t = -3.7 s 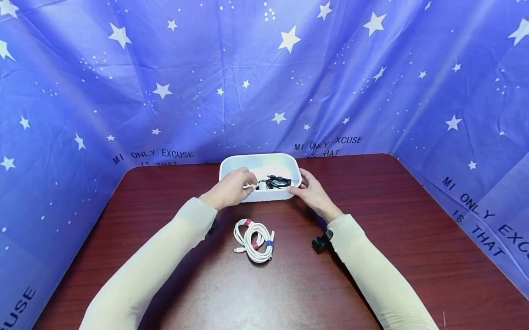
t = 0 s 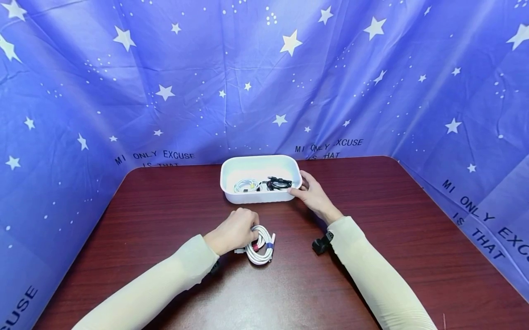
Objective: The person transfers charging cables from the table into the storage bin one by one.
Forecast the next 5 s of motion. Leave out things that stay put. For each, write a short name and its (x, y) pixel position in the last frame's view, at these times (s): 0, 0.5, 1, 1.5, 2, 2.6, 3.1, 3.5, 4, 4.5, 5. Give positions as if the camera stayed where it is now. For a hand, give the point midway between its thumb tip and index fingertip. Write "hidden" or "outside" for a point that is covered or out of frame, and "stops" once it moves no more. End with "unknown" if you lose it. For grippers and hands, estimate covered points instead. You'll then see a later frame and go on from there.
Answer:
coiled white cable with blue strap: (260, 245) (259, 241) (258, 220) (257, 200) (256, 181) (256, 171) (260, 177) (259, 180) stops
left hand: (262, 233) (263, 228) (260, 208) (262, 187) (262, 169) (260, 159) (264, 167) (264, 171) (265, 171) stops

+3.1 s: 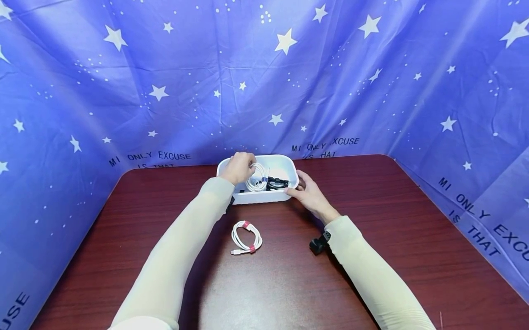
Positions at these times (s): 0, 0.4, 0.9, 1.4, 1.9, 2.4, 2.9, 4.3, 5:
left hand: (261, 167) (261, 171) (261, 171) (261, 174) (262, 175) (263, 182) (262, 194) (252, 223) (246, 226)

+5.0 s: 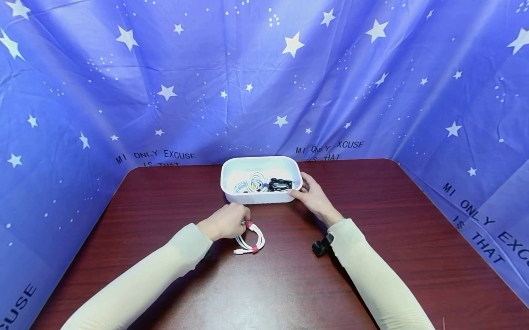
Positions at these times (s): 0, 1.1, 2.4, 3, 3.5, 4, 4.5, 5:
coiled white cable with red straps: (250, 237) (249, 238) (248, 238) (249, 236) (252, 228) (257, 212) (261, 194) (260, 183)
left hand: (250, 226) (250, 227) (251, 226) (250, 224) (253, 215) (259, 200) (261, 183) (260, 172)

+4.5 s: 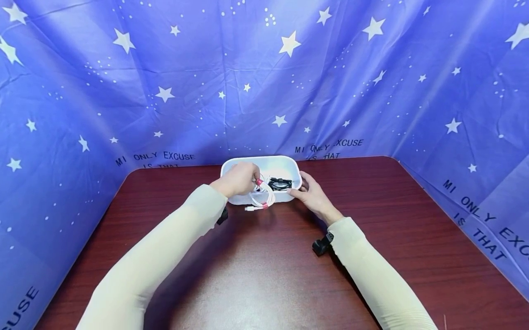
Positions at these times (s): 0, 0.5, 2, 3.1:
coiled white cable with red straps: (260, 194) (260, 183) (272, 180) (273, 182)
left hand: (260, 183) (259, 172) (275, 169) (277, 172)

